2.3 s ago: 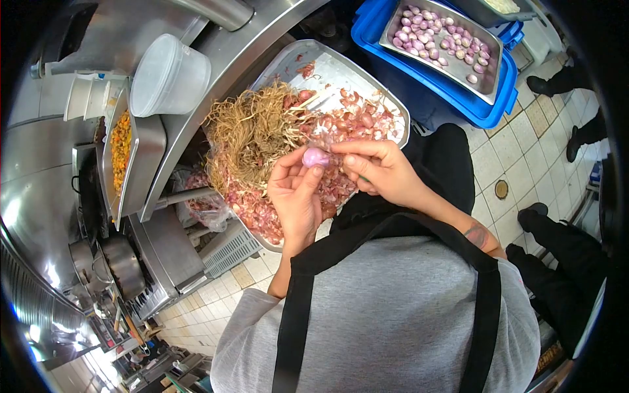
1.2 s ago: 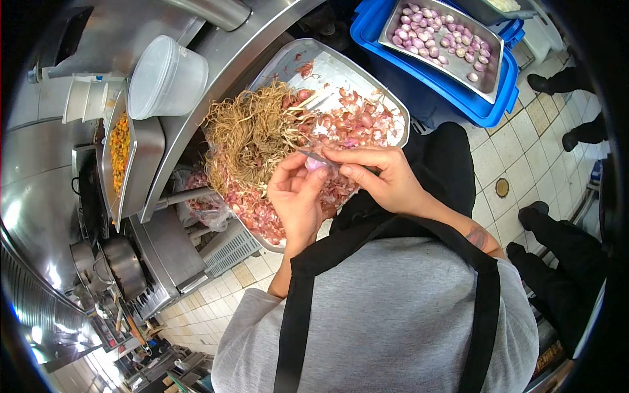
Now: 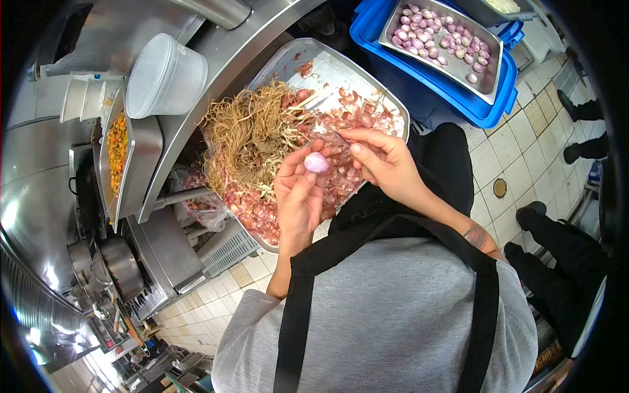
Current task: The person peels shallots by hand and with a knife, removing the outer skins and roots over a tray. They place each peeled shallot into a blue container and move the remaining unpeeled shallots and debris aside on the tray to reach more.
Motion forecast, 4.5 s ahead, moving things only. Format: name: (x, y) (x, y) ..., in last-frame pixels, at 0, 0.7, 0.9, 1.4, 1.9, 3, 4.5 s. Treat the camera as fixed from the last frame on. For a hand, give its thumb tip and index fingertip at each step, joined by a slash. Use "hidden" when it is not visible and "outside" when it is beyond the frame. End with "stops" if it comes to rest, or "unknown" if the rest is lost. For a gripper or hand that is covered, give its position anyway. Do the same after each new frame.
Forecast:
small knife with green handle: (342, 139) (360, 121) (351, 135) (373, 106) (364, 106) (370, 122) (285, 143)
round purple shallot: (316, 162) (308, 153) (336, 125) hidden hidden hidden hidden
left hand: (314, 174)/(306, 146) (303, 156)/(302, 141) (332, 120)/(333, 108) (469, 35)/(458, 10) (293, 136)/(291, 133) (312, 92)/(303, 86) (285, 155)/(276, 145)
right hand: (355, 150)/(341, 137) (359, 132)/(362, 111) (358, 149)/(373, 146) (378, 131)/(376, 121) (376, 123)/(367, 101) (369, 138)/(371, 132) (290, 143)/(289, 147)

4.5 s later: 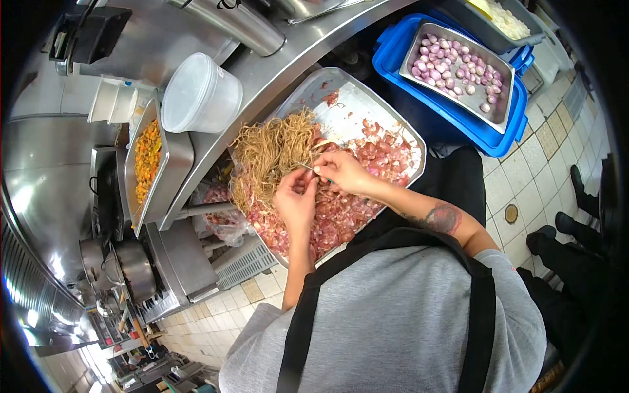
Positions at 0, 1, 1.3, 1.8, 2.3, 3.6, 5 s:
small knife with green handle: (313, 169) (331, 167) (334, 168) (331, 153) (346, 142) (347, 166) (349, 179)
small pinkish shallot: (306, 177) (316, 168) (319, 174) (324, 162) (322, 164) (326, 169) (325, 170)
left hand: (311, 180)/(303, 170) (318, 172)/(306, 159) (326, 177)/(307, 168) (327, 171)/(317, 154) (322, 171)/(312, 151) (327, 178)/(316, 158) (326, 178)/(312, 156)
right hand: (317, 169)/(316, 173) (340, 178)/(327, 157) (340, 178)/(327, 162) (347, 165)/(339, 161) (354, 152)/(344, 145) (357, 170)/(338, 158) (355, 186)/(340, 163)

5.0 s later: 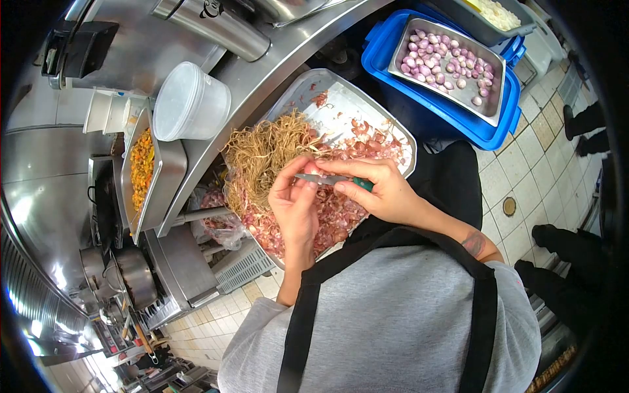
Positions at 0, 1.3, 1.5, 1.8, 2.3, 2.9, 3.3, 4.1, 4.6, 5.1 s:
small knife with green handle: (334, 180) (340, 146) (335, 154) (333, 178) (345, 138) (335, 179) (343, 148) (342, 149) (335, 178) (330, 169)
left hand: (313, 180)/(299, 158) (321, 183)/(304, 154) (317, 179)/(299, 152) (317, 180)/(303, 159) (317, 177)/(300, 152) (322, 183)/(309, 164) (321, 178)/(308, 156) (327, 181)/(311, 153) (320, 179)/(306, 159) (324, 186)/(310, 165)
right hand: (341, 186)/(325, 164) (354, 161)/(340, 148) (351, 169)/(336, 150) (342, 186)/(326, 166) (358, 151)/(348, 129) (348, 183)/(329, 168) (355, 161)/(341, 143) (355, 160)/(340, 148) (343, 187)/(327, 167) (347, 179)/(329, 169)

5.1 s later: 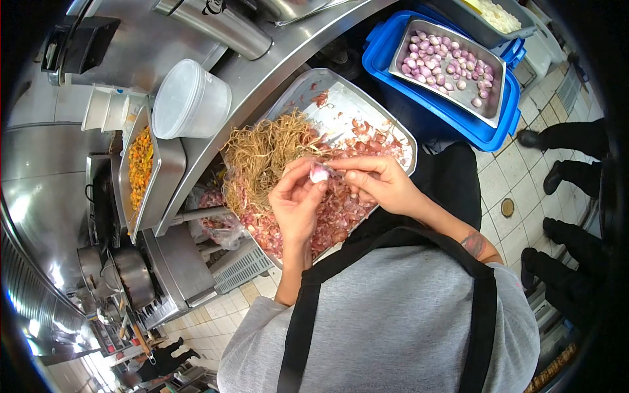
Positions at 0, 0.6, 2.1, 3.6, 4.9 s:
small knife with green handle: (332, 169) (334, 174) (343, 178) (386, 151) (382, 133)
small pinkish shallot: (318, 174) (321, 175) (325, 178) (364, 123) hidden
left hand: (326, 186)/(312, 165) (329, 185)/(313, 158) (331, 190)/(320, 168) (361, 130)/(355, 116) (283, 158)/(277, 153)
right hand: (349, 179)/(331, 168) (348, 182)/(331, 165) (355, 186)/(338, 171) (394, 164)/(387, 146) (387, 152)/(386, 139)

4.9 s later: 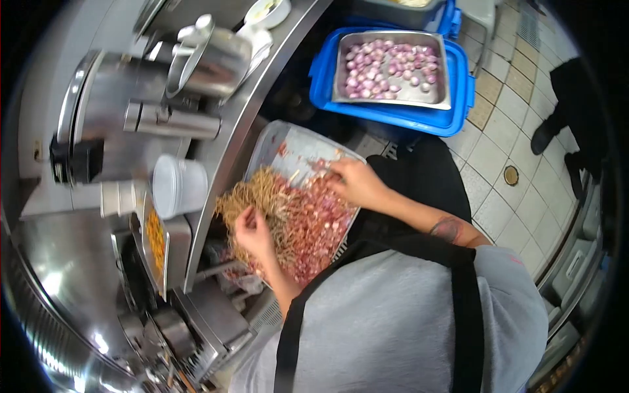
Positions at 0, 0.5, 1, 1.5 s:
small knife with green handle: (323, 168) (326, 169) (325, 189) (293, 221)
reddish-brown shallot with stem: hidden hidden (292, 193) (269, 218)
left hand: (257, 212)/(252, 208) (300, 207)/(301, 198) (288, 206)/(287, 199) (264, 235)/(259, 231)
right hand: (332, 183)/(329, 171) (336, 185)/(332, 174) (332, 200)/(329, 190) (298, 219)/(307, 233)

